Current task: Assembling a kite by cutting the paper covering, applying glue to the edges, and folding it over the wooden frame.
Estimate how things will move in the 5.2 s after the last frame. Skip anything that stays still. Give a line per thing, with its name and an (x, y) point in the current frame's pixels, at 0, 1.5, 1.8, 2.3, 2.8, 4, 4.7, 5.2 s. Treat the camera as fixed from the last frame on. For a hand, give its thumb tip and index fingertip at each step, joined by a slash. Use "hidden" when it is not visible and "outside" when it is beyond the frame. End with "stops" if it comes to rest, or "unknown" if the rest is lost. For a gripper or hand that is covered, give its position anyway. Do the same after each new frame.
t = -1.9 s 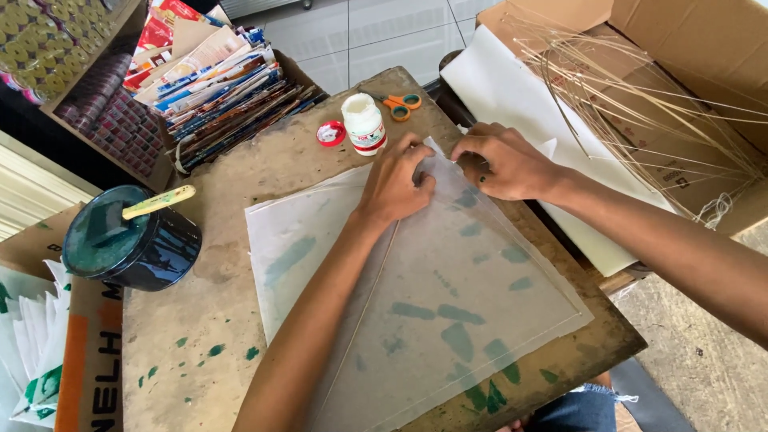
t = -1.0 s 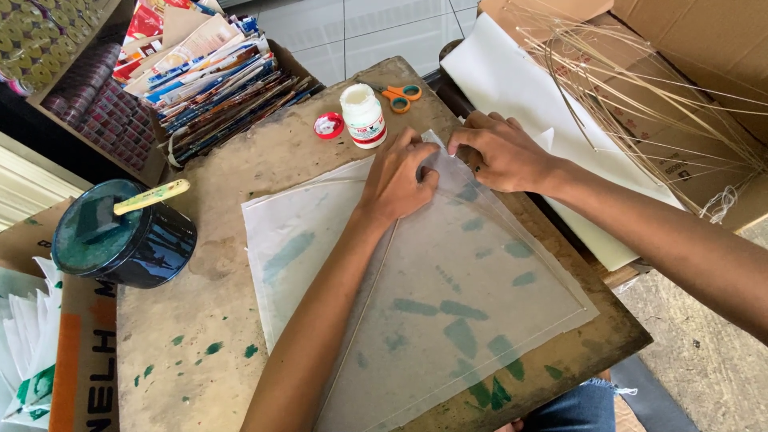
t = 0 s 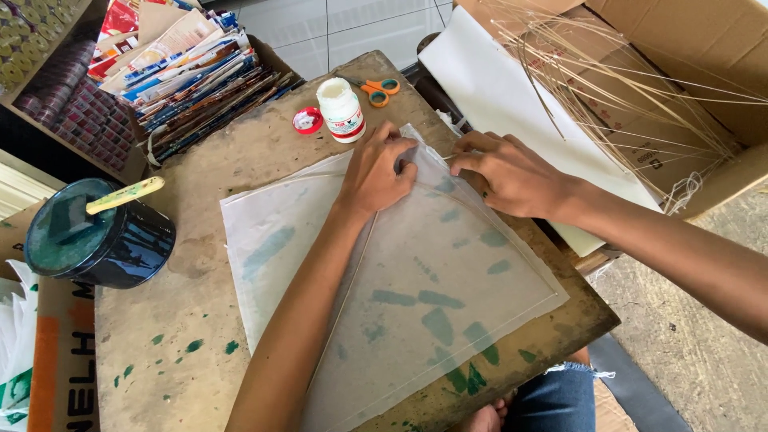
right hand: (486, 172)/(454, 179) (485, 140)/(467, 118) (460, 154)/(437, 141) (455, 157)/(431, 149) (454, 165)/(430, 159) (489, 175)/(448, 162) (475, 176)/(439, 174) (498, 204)/(461, 195)

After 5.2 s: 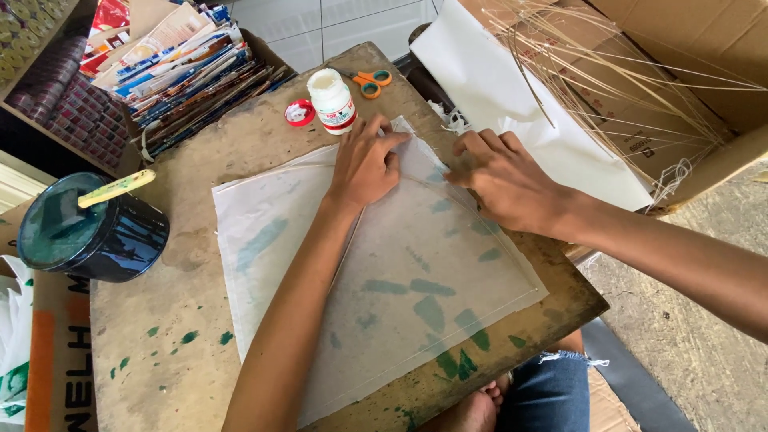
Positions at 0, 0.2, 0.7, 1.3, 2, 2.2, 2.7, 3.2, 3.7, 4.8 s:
left hand: (388, 155)/(407, 141) (387, 156)/(406, 141) (387, 155)/(407, 141) (387, 156)/(405, 141) (385, 149)/(399, 132) (386, 151)/(400, 137) (380, 137)/(386, 132) (350, 110)/(324, 100) (346, 127)/(327, 98) (353, 130)/(329, 93)
right hand: (489, 193)/(453, 185) (489, 194)/(455, 192) (497, 197)/(461, 189) (483, 180)/(462, 181) (464, 150)/(427, 143) (454, 159)/(419, 151) (428, 125)/(406, 114) (359, 98)/(335, 72) (348, 131)/(347, 110) (350, 132)/(350, 120)

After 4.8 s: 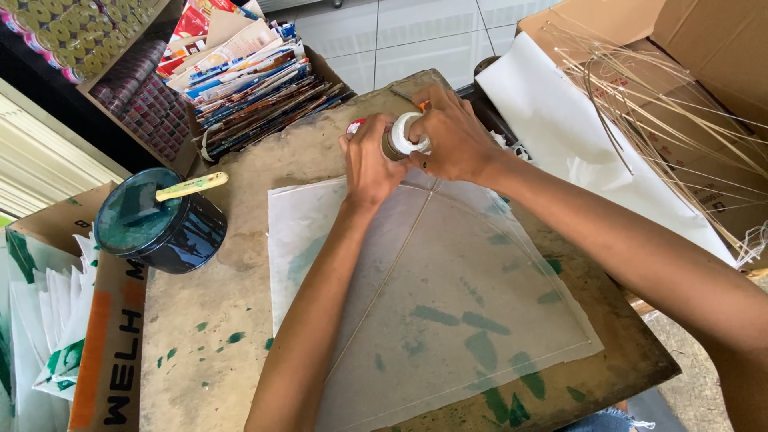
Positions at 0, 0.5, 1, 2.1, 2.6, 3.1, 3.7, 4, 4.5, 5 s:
left hand: (414, 158)/(399, 120) (418, 146)/(396, 121) (420, 148)/(398, 118) (481, 221)/(486, 203) (509, 241)/(511, 238) (509, 239)/(507, 236) (509, 239)/(511, 229) (510, 239)/(512, 229) (512, 240)/(513, 228) (511, 247)/(521, 240)
right hand: (414, 160)/(416, 148) (440, 154)/(430, 119) (430, 153)/(415, 122) (531, 216)/(512, 198) (536, 248)/(525, 228) (535, 253)/(524, 226) (549, 249)/(524, 228) (564, 255)/(531, 240) (590, 291)/(547, 269) (604, 300)/(560, 281)

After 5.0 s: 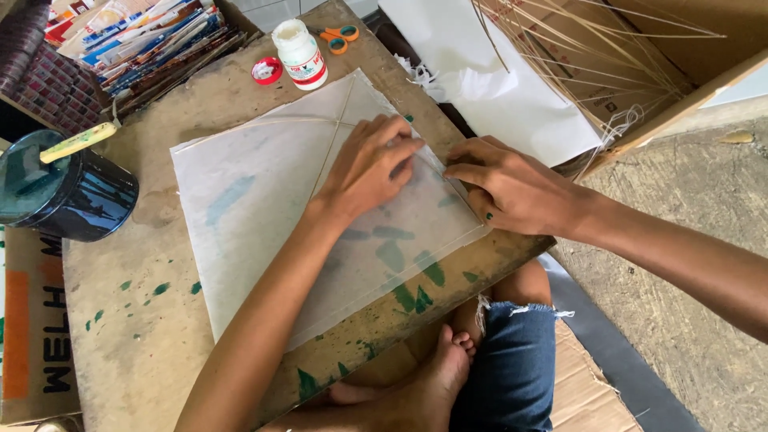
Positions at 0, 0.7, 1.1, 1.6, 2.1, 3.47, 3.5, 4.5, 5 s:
left hand: (410, 159)/(419, 151) (409, 185)/(425, 175) (409, 185)/(427, 175) (407, 186)/(423, 176) (406, 186)/(424, 177) (437, 216)/(450, 200) (437, 216)/(450, 200) (436, 217)/(451, 198) (401, 161)/(405, 169)
right hand: (485, 189)/(450, 180) (481, 184)/(446, 177) (490, 194)/(454, 186) (495, 219)/(471, 211) (498, 195)/(469, 196) (504, 209)/(466, 194) (505, 209)/(466, 194) (514, 209)/(484, 213) (416, 76)/(387, 72)

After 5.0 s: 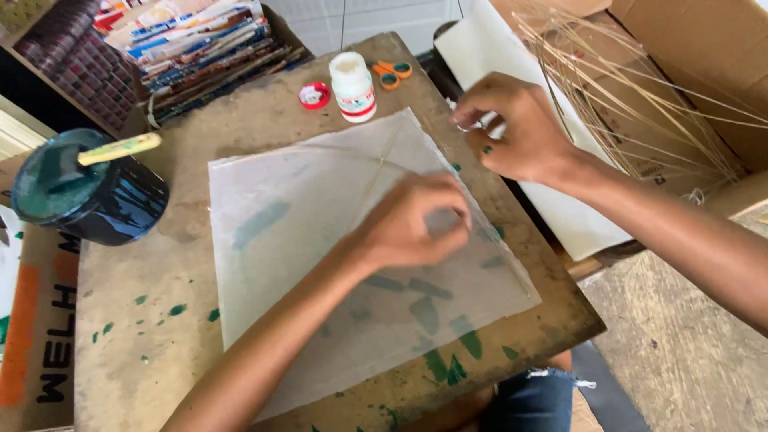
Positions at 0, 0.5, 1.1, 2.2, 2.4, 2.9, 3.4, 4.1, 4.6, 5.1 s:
white paper kite with wooden frame: (358, 253) (358, 253) (358, 253) (358, 253) (358, 253) (358, 253) (358, 253) (364, 239) (361, 238) (369, 241)
left hand: (460, 221)/(465, 231) (377, 104)/(334, 69) (369, 107)/(342, 79) (367, 108)/(343, 80) (370, 107)/(342, 80) (376, 103)/(333, 85) (474, 253)/(490, 244) (507, 258)/(502, 260) (514, 250)/(505, 249) (512, 256)/(506, 257)
right hand: (482, 131)/(453, 123) (374, 93)/(354, 59) (364, 108)/(366, 92) (365, 109)/(362, 89) (366, 109)/(360, 83) (445, 133)/(423, 99) (524, 220)/(494, 207) (562, 261)/(520, 250) (575, 278)/(531, 268) (579, 288)/(535, 273)

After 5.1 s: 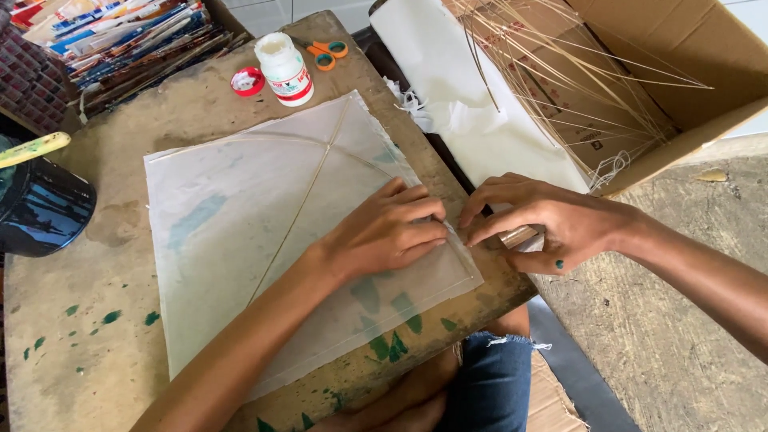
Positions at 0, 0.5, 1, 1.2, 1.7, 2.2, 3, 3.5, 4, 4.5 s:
left hand: (445, 236)/(440, 238) (429, 210)/(438, 227) (419, 180)/(429, 193) (421, 191)/(432, 201) (424, 218)/(440, 219) (419, 220)/(446, 219) stops
right hand: (508, 263)/(465, 252) (503, 245)/(463, 229) (471, 221)/(442, 204) (479, 224)/(446, 209) (502, 225)/(460, 223) (511, 241)/(466, 230) (526, 248)/(491, 253) (522, 247)/(485, 245) (510, 264)/(487, 252) (510, 254)/(490, 254)

